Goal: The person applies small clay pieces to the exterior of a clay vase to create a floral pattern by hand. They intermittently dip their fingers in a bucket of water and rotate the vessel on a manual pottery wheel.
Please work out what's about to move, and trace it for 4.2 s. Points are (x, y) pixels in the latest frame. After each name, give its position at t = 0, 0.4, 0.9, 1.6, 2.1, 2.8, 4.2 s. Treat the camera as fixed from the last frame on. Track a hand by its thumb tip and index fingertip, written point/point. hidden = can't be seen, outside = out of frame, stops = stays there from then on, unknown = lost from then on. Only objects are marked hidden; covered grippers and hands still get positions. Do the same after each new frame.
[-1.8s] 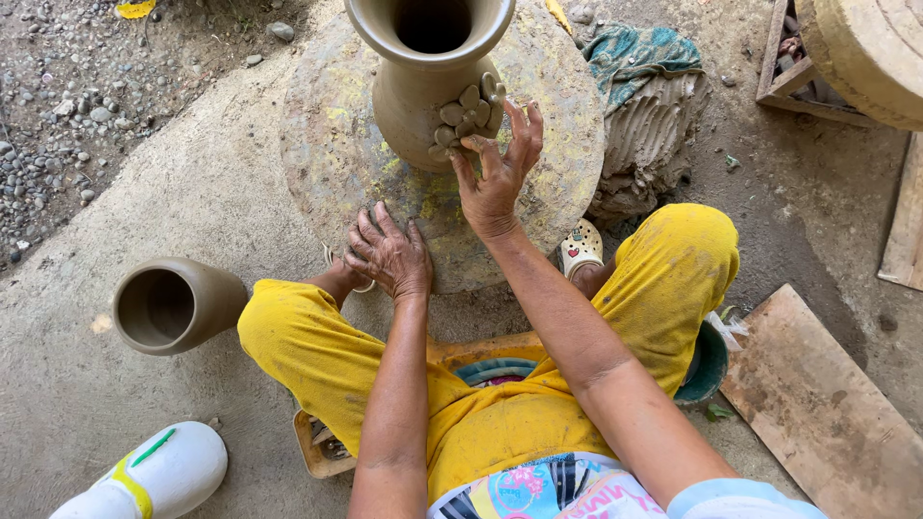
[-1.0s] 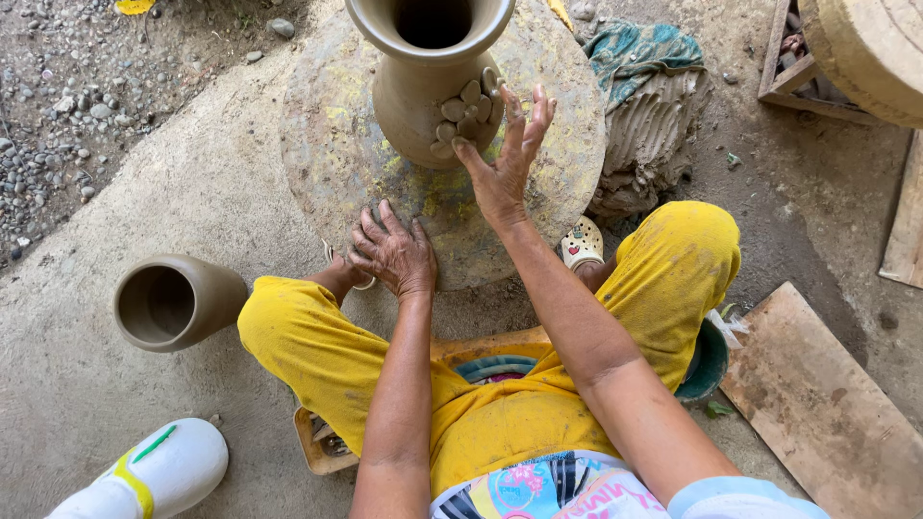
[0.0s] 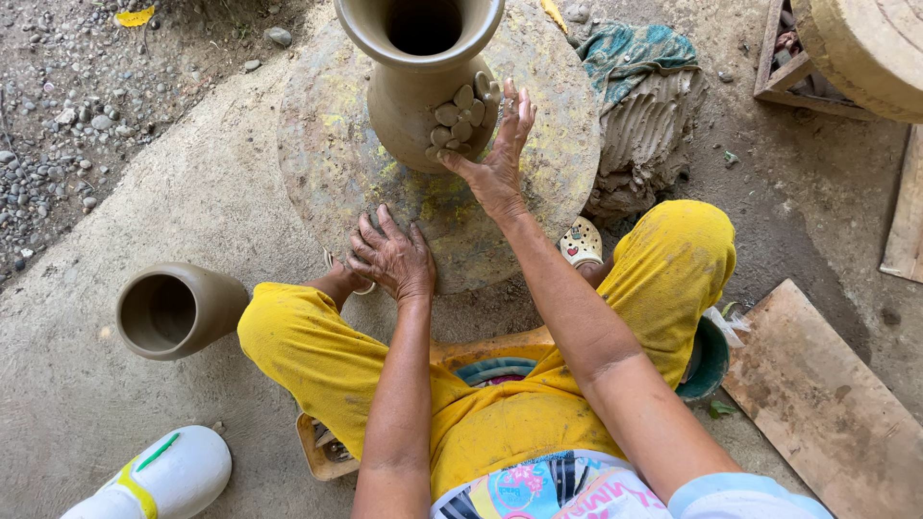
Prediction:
left hand: (413, 224)/(378, 207) (413, 224)/(377, 206) (412, 225)/(377, 208) (410, 223)/(374, 206) (404, 224)/(365, 204) (389, 218)/(347, 195) (394, 245)/(370, 209)
right hand: (439, 153)/(512, 83) (437, 173)/(467, 114) (433, 171)/(463, 117) (459, 156)/(491, 99) (439, 190)/(463, 138) (438, 172)/(469, 115) (445, 107)/(516, 12)

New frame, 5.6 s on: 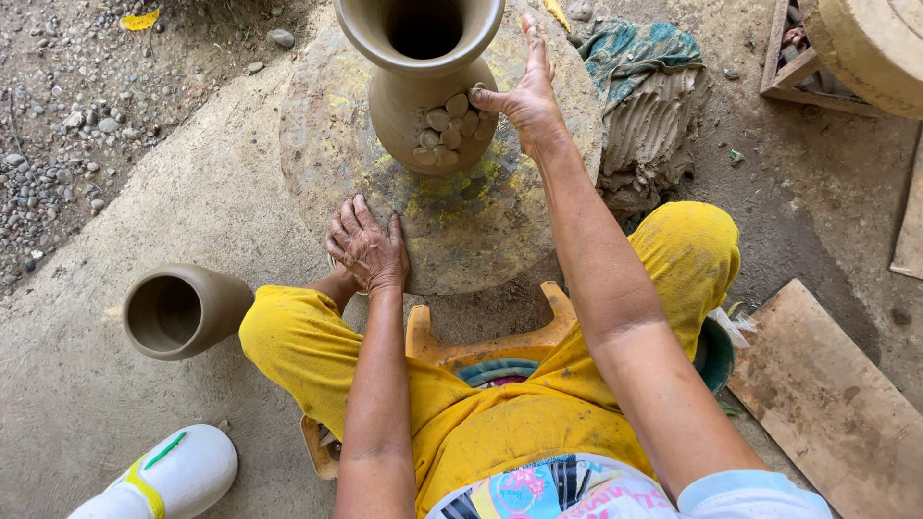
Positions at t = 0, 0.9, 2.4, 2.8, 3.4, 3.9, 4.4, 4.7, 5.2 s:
left hand: (395, 217)/(353, 195) (398, 221)/(358, 194) (396, 229)/(361, 198) (395, 232)/(363, 205) (398, 252)/(382, 215) (401, 234)/(368, 203) (401, 220)/(361, 200) stops
right hand: (467, 99)/(526, 13) (510, 115)/(528, 77) (489, 128)/(506, 63) (482, 114)/(514, 55) (470, 179)/(476, 119) (478, 163)/(477, 115) (483, 144)/(463, 99) (479, 133)/(448, 117) (481, 122)/(460, 111)

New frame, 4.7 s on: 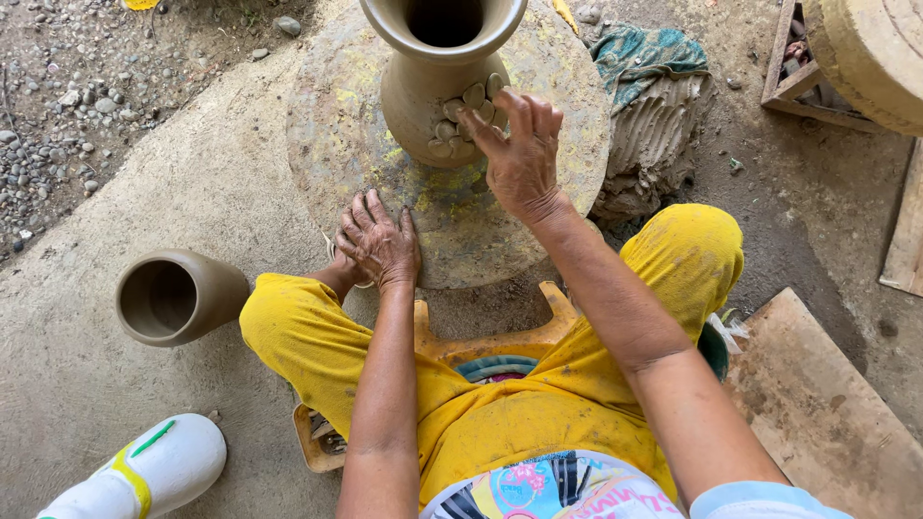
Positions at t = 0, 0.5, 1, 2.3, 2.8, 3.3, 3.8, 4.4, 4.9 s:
left hand: (401, 216)/(362, 195) (405, 215)/(366, 191) (410, 230)/(386, 192) (411, 213)/(372, 193) (412, 214)/(373, 192) (412, 214)/(374, 194) (413, 214)/(375, 193) (404, 222)/(368, 193) (399, 224)/(368, 191)
right hand: (491, 127)/(461, 109) (493, 116)/(474, 103) (471, 129)/(510, 85) (437, 151)/(459, 85) (448, 165)/(438, 132) (442, 161)/(434, 124) (437, 166)/(436, 120) (521, 132)/(510, 93) (511, 129)/(494, 84)

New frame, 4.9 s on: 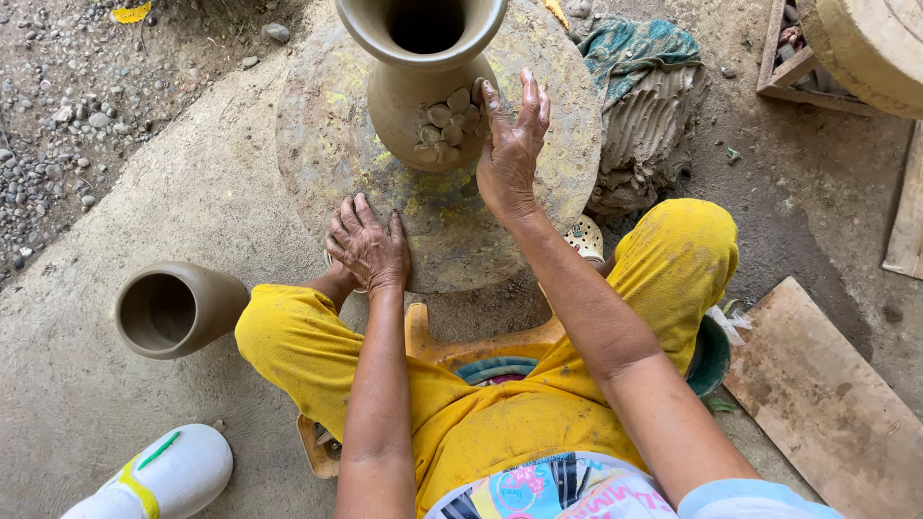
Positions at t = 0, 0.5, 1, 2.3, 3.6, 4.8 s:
left hand: (395, 230)/(362, 199) (397, 228)/(360, 196) (396, 228)/(359, 198) (341, 231)/(299, 219) (332, 117)/(338, 119) (402, 222)/(359, 215)
right hand: (500, 131)/(481, 88) (515, 137)/(505, 96) (506, 136)/(495, 102) (545, 202)/(550, 177) (489, 188)/(499, 131) (395, 179)/(428, 112)

